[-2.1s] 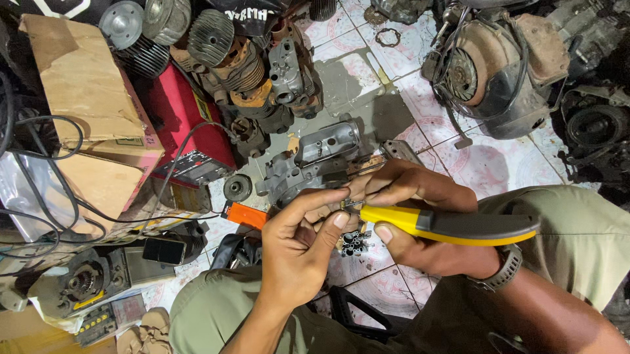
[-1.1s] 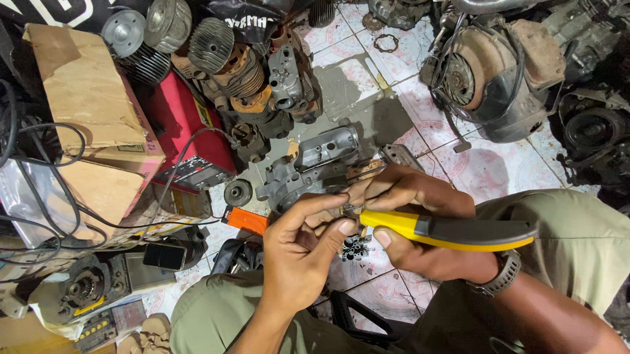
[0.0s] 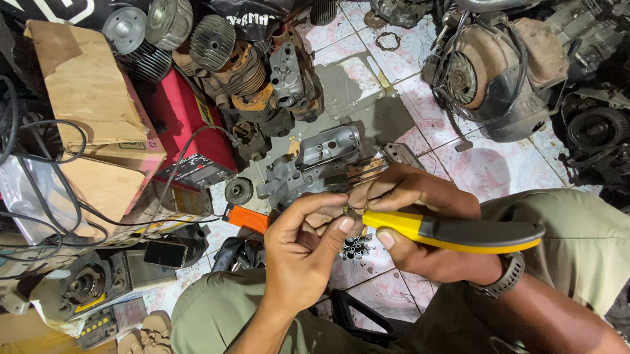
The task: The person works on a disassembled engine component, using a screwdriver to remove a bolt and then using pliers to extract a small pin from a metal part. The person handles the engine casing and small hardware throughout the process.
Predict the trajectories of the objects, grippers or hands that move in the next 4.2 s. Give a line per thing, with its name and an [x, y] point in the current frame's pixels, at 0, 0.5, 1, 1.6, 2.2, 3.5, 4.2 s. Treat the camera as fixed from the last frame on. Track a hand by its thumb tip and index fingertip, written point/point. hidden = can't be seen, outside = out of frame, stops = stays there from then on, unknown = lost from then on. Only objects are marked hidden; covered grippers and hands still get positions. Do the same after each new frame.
left hand: [350, 222]/[344, 201] [350, 224]/[331, 200] [348, 224]/[327, 204] [347, 225]/[325, 205] [349, 223]/[324, 201] [350, 223]/[318, 205] [348, 220]/[320, 210]

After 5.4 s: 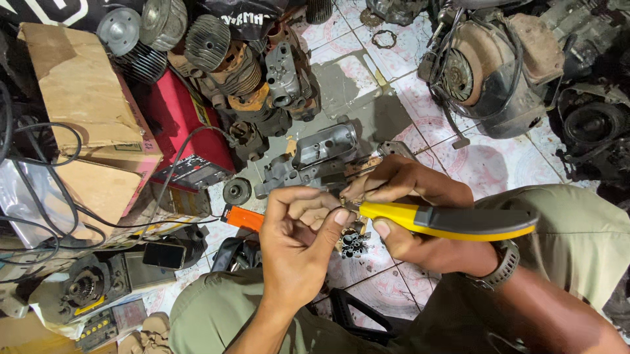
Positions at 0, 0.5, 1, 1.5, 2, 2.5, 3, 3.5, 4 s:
yellow and grey utility knife: [443, 219] [449, 221] [445, 220] [448, 220] [451, 201] [438, 190] [473, 175] [386, 200] [378, 222]
small brass pin: [343, 202] [344, 203] [342, 204] [344, 204] [334, 201] [328, 210] [323, 202] hidden hidden
left hand: [342, 215]/[318, 196] [343, 217]/[314, 203] [345, 219]/[312, 204] [345, 219]/[313, 205] [337, 215]/[320, 182] [340, 214]/[328, 209] [328, 207]/[325, 198] [344, 218]/[344, 210] [343, 230]/[349, 223]
right hand: [377, 220]/[372, 202] [380, 221]/[377, 204] [379, 223]/[375, 203] [382, 221]/[377, 202] [393, 203]/[390, 195] [380, 192]/[381, 189] [412, 170]/[408, 170] [366, 219]/[381, 218] [388, 236]/[389, 221]

